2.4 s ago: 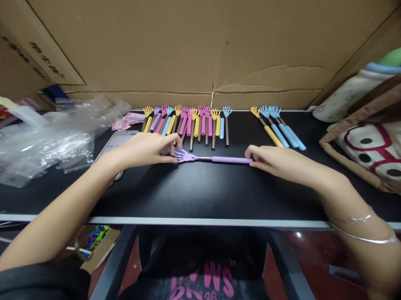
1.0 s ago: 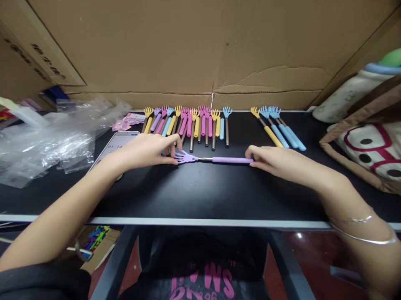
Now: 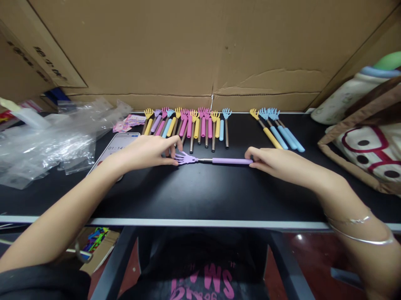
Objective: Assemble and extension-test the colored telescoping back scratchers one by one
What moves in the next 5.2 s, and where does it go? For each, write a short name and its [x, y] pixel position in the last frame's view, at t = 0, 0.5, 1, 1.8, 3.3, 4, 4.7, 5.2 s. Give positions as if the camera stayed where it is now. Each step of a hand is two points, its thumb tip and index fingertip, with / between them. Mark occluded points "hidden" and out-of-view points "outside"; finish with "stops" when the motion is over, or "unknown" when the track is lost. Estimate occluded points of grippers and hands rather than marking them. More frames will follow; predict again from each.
purple telescoping back scratcher: [214, 161] [214, 161] [214, 160] [215, 160] [216, 161] [217, 162] [218, 149] [219, 146]
left hand: [178, 162]/[177, 151] [178, 161]/[178, 151] [178, 159]/[179, 151] [179, 158]/[181, 150] [181, 161]/[181, 151] [180, 160]/[180, 151] [181, 148]/[186, 139] [183, 147]/[192, 138]
right hand: [250, 163]/[251, 164] [251, 163]/[252, 164] [250, 163]/[250, 163] [250, 165]/[249, 163] [250, 163]/[251, 164] [250, 165]/[253, 165] [251, 154]/[249, 152] [251, 151]/[248, 150]

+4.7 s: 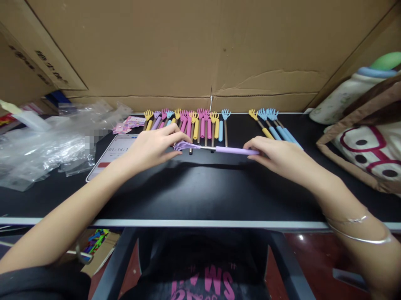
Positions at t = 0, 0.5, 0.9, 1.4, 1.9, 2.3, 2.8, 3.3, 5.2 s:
purple telescoping back scratcher: [217, 149] [218, 146] [218, 147] [217, 151] [214, 150] [221, 160] [222, 158] [223, 147] [234, 128]
left hand: [180, 149]/[185, 140] [183, 148]/[192, 139] [187, 150]/[191, 141] [187, 153]/[189, 146] [193, 153]/[192, 150] [205, 163]/[204, 158] [205, 160]/[205, 156] [189, 150]/[188, 148] [120, 131]/[128, 130]
right hand: [250, 154]/[247, 152] [250, 152]/[246, 151] [246, 152]/[246, 152] [244, 154]/[244, 155] [242, 151]/[238, 151] [228, 161]/[222, 157] [230, 159]/[224, 157] [247, 147]/[240, 145] [330, 137]/[320, 130]

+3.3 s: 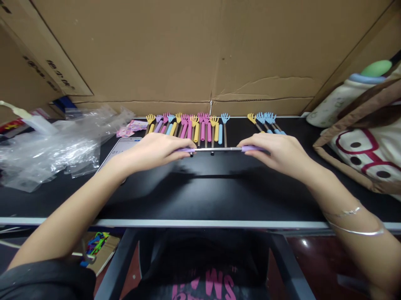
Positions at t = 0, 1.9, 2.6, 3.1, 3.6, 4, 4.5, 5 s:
purple telescoping back scratcher: [222, 149] [233, 131] [232, 133] [231, 134] [231, 128] [233, 118] [231, 131] [230, 134]
left hand: [190, 153]/[189, 151] [124, 135]/[131, 134] [141, 137]/[143, 135] [134, 136]/[136, 137] [134, 132]/[135, 131] [133, 115]/[133, 115] [155, 129]/[154, 130] [157, 132]/[157, 134]
right hand: [245, 149]/[239, 148] [325, 139]/[316, 133] [316, 139]/[312, 136] [318, 139]/[311, 138] [326, 134]/[320, 133] [328, 126]/[322, 121] [305, 134]/[298, 130] [299, 137]/[292, 134]

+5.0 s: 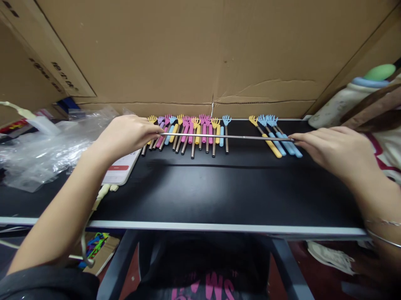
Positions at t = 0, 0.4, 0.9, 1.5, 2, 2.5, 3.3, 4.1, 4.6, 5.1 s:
purple telescoping back scratcher: [232, 137] [228, 149] [228, 142] [226, 139] [225, 146] [230, 141] [225, 132] [215, 135] [220, 150] [219, 165]
left hand: [159, 134]/[159, 136] [183, 149]/[183, 149] [178, 140]/[179, 139] [174, 141]/[173, 138] [184, 147]/[185, 145] [178, 145]/[181, 137] [173, 130]/[174, 131] [177, 136]/[174, 131] [191, 154]/[193, 146] [190, 166]/[192, 159]
right hand: [301, 141]/[294, 138] [270, 149]/[264, 148] [268, 147]/[269, 143] [277, 143]/[273, 139] [267, 149]/[261, 145] [272, 144]/[269, 139] [279, 122]/[281, 127] [271, 135]/[266, 136] [248, 152]/[238, 150] [236, 169]/[231, 165]

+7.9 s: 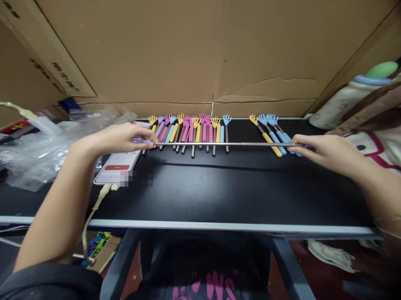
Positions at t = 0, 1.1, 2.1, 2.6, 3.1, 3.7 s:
purple telescoping back scratcher: [228, 144] [235, 129] [223, 123] [221, 121] [226, 122] [226, 119]
left hand: [154, 148]/[155, 148] [131, 134]/[131, 138] [94, 115]/[89, 108] [102, 111]/[98, 109] [117, 111]/[111, 109] [127, 111]/[120, 104]
right hand: [289, 147]/[293, 150] [325, 136]/[327, 139] unknown

